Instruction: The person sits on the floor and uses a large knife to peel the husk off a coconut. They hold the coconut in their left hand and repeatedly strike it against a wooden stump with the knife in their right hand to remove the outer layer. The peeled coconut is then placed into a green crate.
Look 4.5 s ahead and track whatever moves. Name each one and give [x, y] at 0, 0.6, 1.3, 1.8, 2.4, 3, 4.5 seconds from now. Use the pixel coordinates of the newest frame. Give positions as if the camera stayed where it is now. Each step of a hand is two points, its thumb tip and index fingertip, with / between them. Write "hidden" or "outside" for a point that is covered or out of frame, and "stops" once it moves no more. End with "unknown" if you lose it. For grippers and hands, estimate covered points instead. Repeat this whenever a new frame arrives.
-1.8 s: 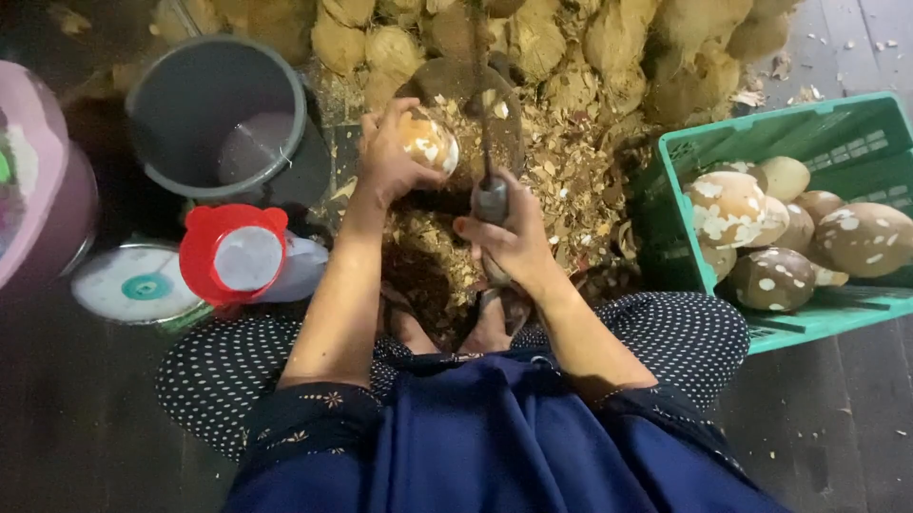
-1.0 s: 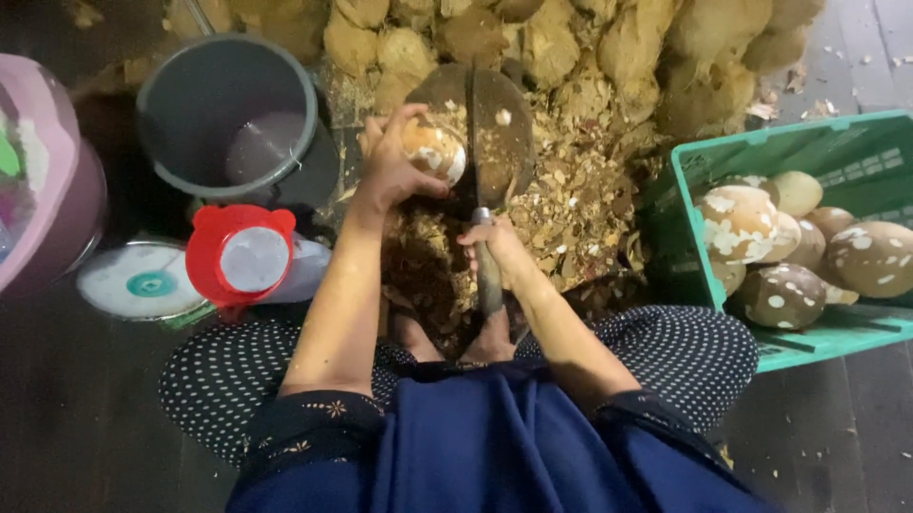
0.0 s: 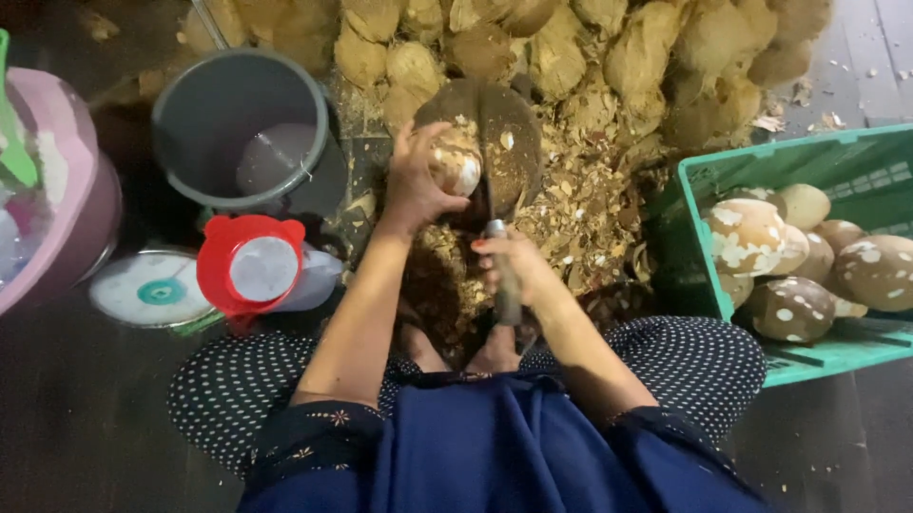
partly peeled brown and white coconut: [449, 164] [453, 163] [454, 159] [452, 161] [453, 160] [453, 161] [475, 169]
large knife with wooden handle: [489, 192] [515, 168] [508, 189] [563, 148] [551, 149] [503, 194] [518, 205]
left hand: [471, 204]/[449, 127] [470, 204]/[462, 127] [468, 204]/[462, 126] [465, 200]/[455, 126] [464, 196]/[456, 125] [463, 188]/[452, 127] [498, 203]/[470, 134]
right hand: [477, 243]/[482, 237] [488, 246]/[501, 235] [470, 243]/[486, 244] [504, 223]/[526, 206] [490, 233]/[511, 218] [468, 241]/[481, 256] [491, 261]/[501, 256]

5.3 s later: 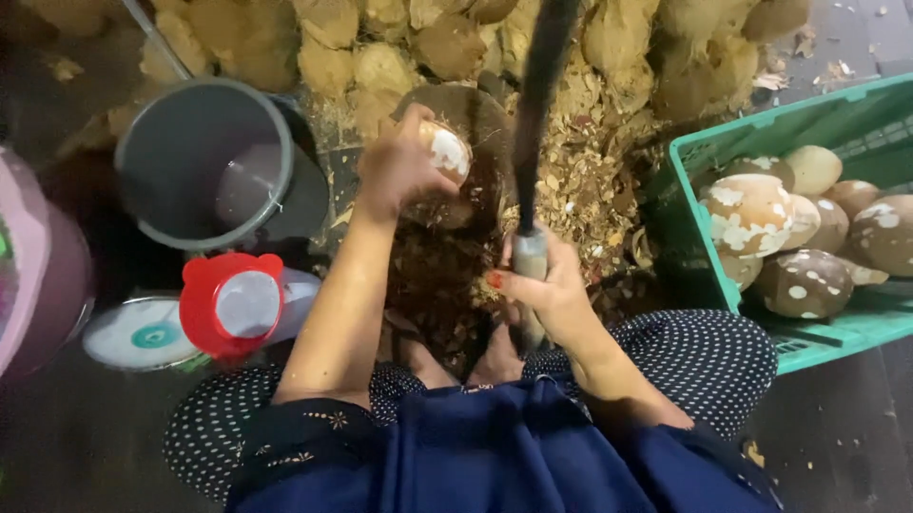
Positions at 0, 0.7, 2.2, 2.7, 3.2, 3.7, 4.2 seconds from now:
partly peeled brown and white coconut: [438, 154] [442, 156] [437, 172] [434, 167] [434, 175] stops
large knife with wooden handle: [528, 164] [517, 182] [490, 199] [505, 185] [488, 208] stops
left hand: [465, 196]/[435, 124] [461, 193]/[431, 123] [450, 223]/[433, 135] [453, 219]/[431, 131] stops
right hand: [488, 285]/[500, 266] [468, 247]/[489, 246] [474, 256]/[480, 242] [470, 252]/[484, 253] [473, 250]/[482, 250] [476, 255]/[485, 244] [468, 257]/[478, 248]

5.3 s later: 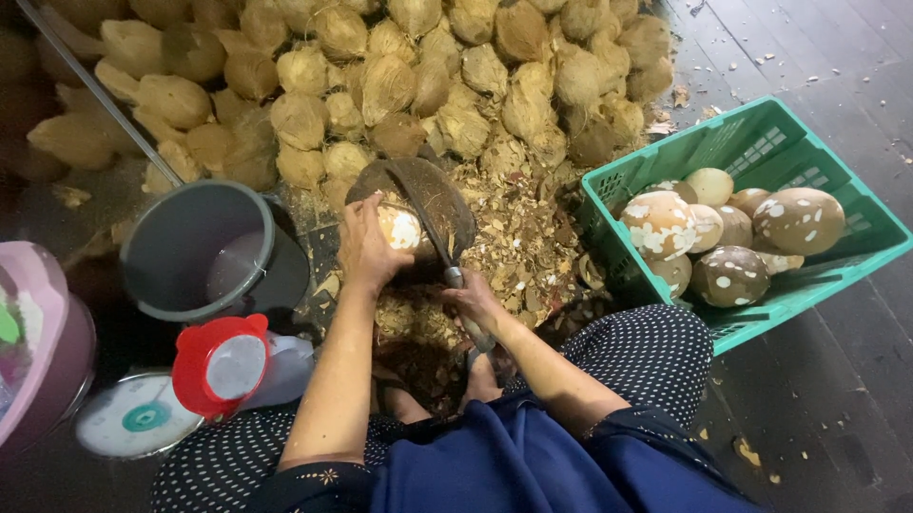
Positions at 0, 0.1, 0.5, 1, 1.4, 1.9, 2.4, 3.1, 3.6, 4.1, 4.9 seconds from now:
partly peeled brown and white coconut: [392, 228] [392, 229] [394, 228] [395, 231] [395, 230] [396, 231] [396, 232] [391, 230] [404, 228] [410, 227] [418, 229]
large knife with wooden handle: [441, 248] [441, 248] [441, 248] [439, 249] [439, 249] [440, 250] [439, 250] [438, 248] [443, 249] [440, 240] [476, 214]
left hand: [412, 258]/[380, 197] [412, 258]/[380, 197] [413, 260]/[381, 199] [413, 260]/[383, 201] [413, 259]/[382, 201] [412, 259]/[383, 202] [413, 258]/[384, 202] [411, 266]/[380, 204] [427, 256]/[388, 196] [432, 249]/[399, 202] [436, 258]/[408, 204]
right hand: [437, 297]/[441, 284] [437, 297]/[441, 285] [437, 297]/[439, 287] [437, 299]/[442, 287] [442, 301]/[445, 289] [440, 299]/[444, 294] [438, 300]/[442, 288] [435, 300]/[437, 292] [442, 303]/[445, 289] [444, 305]/[446, 273] [455, 296]/[463, 270]

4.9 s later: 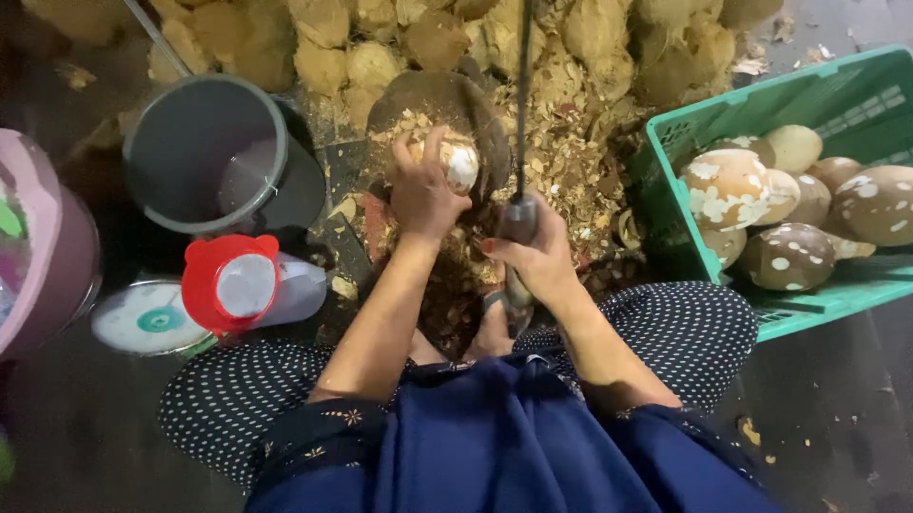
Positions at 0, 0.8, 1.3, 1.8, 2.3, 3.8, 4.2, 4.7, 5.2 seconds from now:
partly peeled brown and white coconut: [448, 162] [430, 161] [423, 160] [424, 159] [420, 158] [435, 151] [434, 152] [421, 152] [425, 156]
large knife with wooden handle: [521, 157] [466, 186] [466, 184] [471, 181] [466, 188] [459, 174] [461, 176] [466, 162] [461, 176]
left hand: [464, 197]/[440, 131] [445, 170]/[428, 132] [423, 180]/[428, 138] [428, 170]/[431, 135] [424, 187]/[421, 135] [456, 208]/[432, 131] [444, 199]/[431, 123] [439, 192]/[413, 120] [445, 194]/[423, 128]
right hand: [483, 249]/[495, 220] [458, 253]/[463, 240] [465, 239]/[467, 245] [465, 238]/[470, 245] [459, 249]/[467, 243] [465, 254]/[460, 226] [461, 251]/[459, 231] [437, 244]/[457, 220] [456, 262]/[461, 247]

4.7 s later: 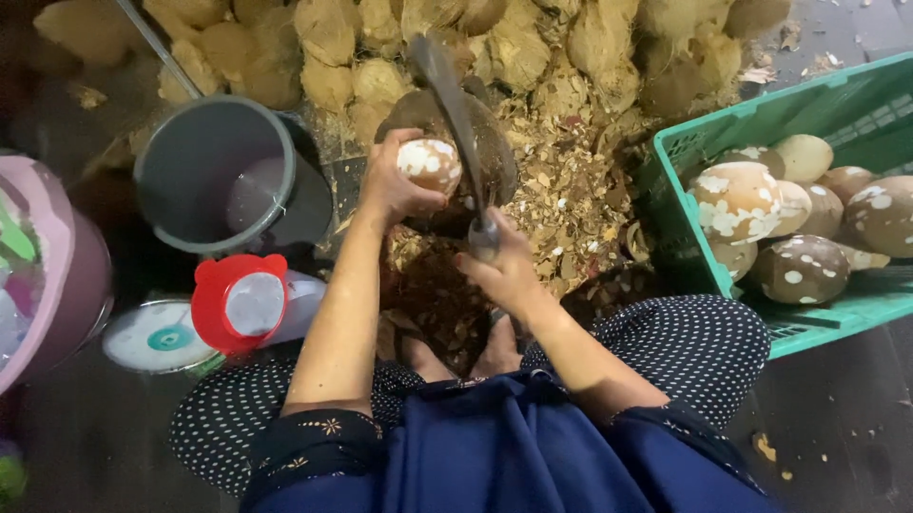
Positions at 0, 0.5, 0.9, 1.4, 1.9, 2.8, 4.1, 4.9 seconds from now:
large knife with wooden handle: [472, 178] [468, 192] [485, 203] [479, 168] [487, 172] [471, 198] [470, 200] [466, 207]
left hand: [446, 206]/[419, 136] [452, 208]/[428, 144] [445, 209]/[426, 141] [459, 211]/[435, 143] [446, 210]/[430, 139] [441, 217]/[406, 148] [452, 208]/[437, 143] [459, 210]/[422, 143]
right hand: [444, 261]/[464, 236] [463, 279]/[468, 264] [462, 258]/[472, 250] [458, 264]/[475, 241] [466, 264]/[481, 246] [461, 264]/[465, 259] [463, 277]/[461, 254] [462, 264]/[463, 241]

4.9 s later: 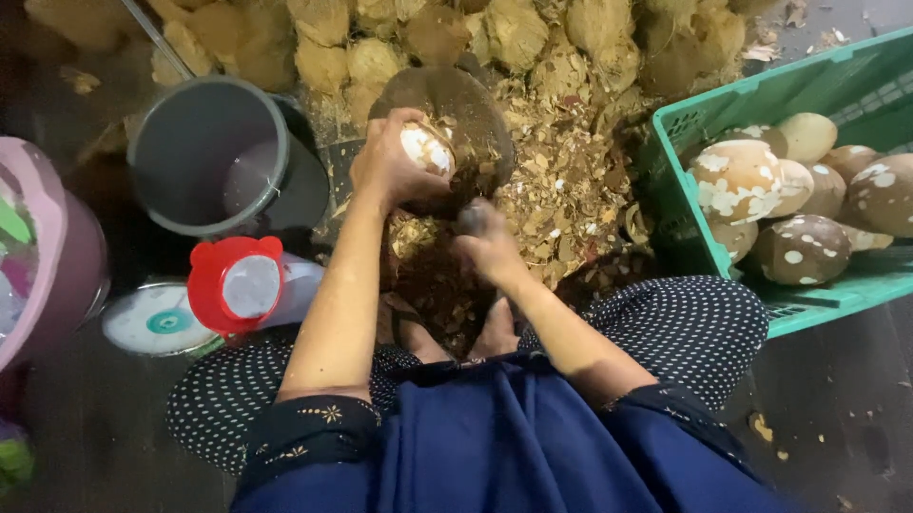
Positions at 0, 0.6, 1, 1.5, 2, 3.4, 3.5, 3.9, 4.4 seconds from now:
large knife with wooden handle: [462, 185] [461, 191] [453, 190] [464, 161] [467, 187] [483, 188] stops
left hand: [455, 188]/[418, 120] [435, 189]/[408, 119] [440, 183]/[401, 118] [441, 182]/[402, 115] [457, 193]/[406, 108] stops
right hand: [459, 243]/[460, 220] [454, 253]/[459, 245] [433, 261]/[445, 252] [440, 244]/[461, 228] [454, 254]/[461, 237] [467, 246]/[477, 241] [467, 243]/[480, 236] [468, 250]/[478, 246] [465, 251]/[472, 242]

